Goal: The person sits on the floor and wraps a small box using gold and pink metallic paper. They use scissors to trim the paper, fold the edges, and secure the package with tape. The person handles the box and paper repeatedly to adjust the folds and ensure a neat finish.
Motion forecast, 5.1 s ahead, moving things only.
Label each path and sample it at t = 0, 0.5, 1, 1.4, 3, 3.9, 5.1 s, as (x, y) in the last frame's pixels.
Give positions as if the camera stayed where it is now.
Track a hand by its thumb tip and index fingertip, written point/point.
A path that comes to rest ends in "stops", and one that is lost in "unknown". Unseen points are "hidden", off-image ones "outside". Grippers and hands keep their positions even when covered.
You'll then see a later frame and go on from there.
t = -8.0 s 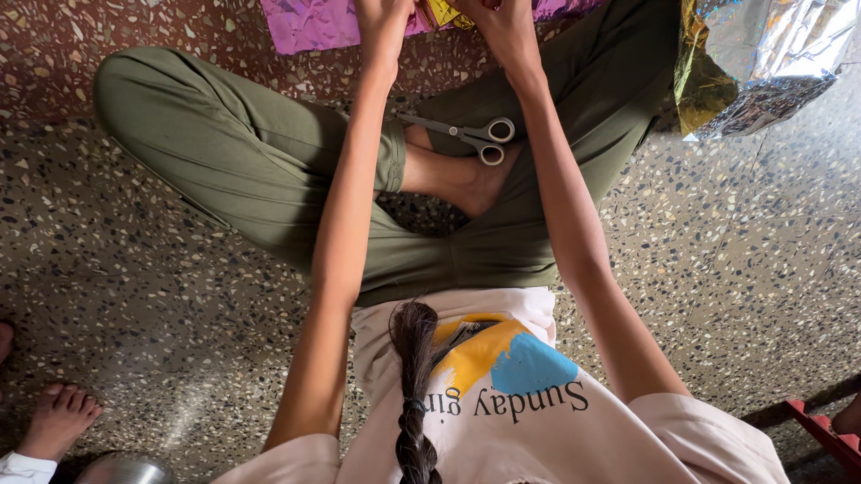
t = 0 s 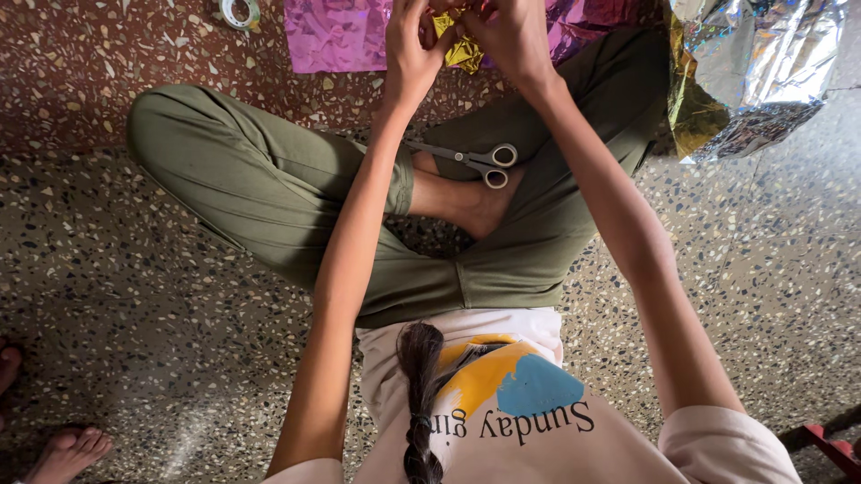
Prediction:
small box wrapped in gold foil: (460, 38) (459, 37) (453, 39) (456, 50) stops
left hand: (455, 27)/outside (458, 30)/(443, 1) (454, 30)/outside (459, 38)/(444, 12) (468, 79)/(460, 46) (473, 82)/(459, 46) (447, 45)/(436, 33)
right hand: (463, 10)/outside (460, 25)/(457, 13) (464, 34)/(456, 18) (467, 42)/(458, 23) (476, 34)/(480, 26) unknown

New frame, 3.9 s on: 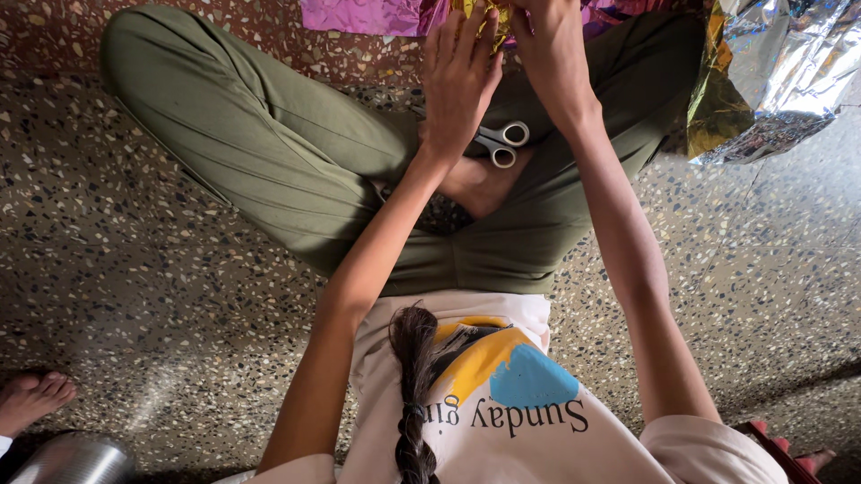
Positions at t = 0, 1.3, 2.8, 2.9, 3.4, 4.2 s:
left hand: (500, 54)/(491, 9) (475, 5)/outside (476, 27)/(477, 10) (476, 26)/(478, 13) (470, 27)/outside (480, 46)/(490, 11)

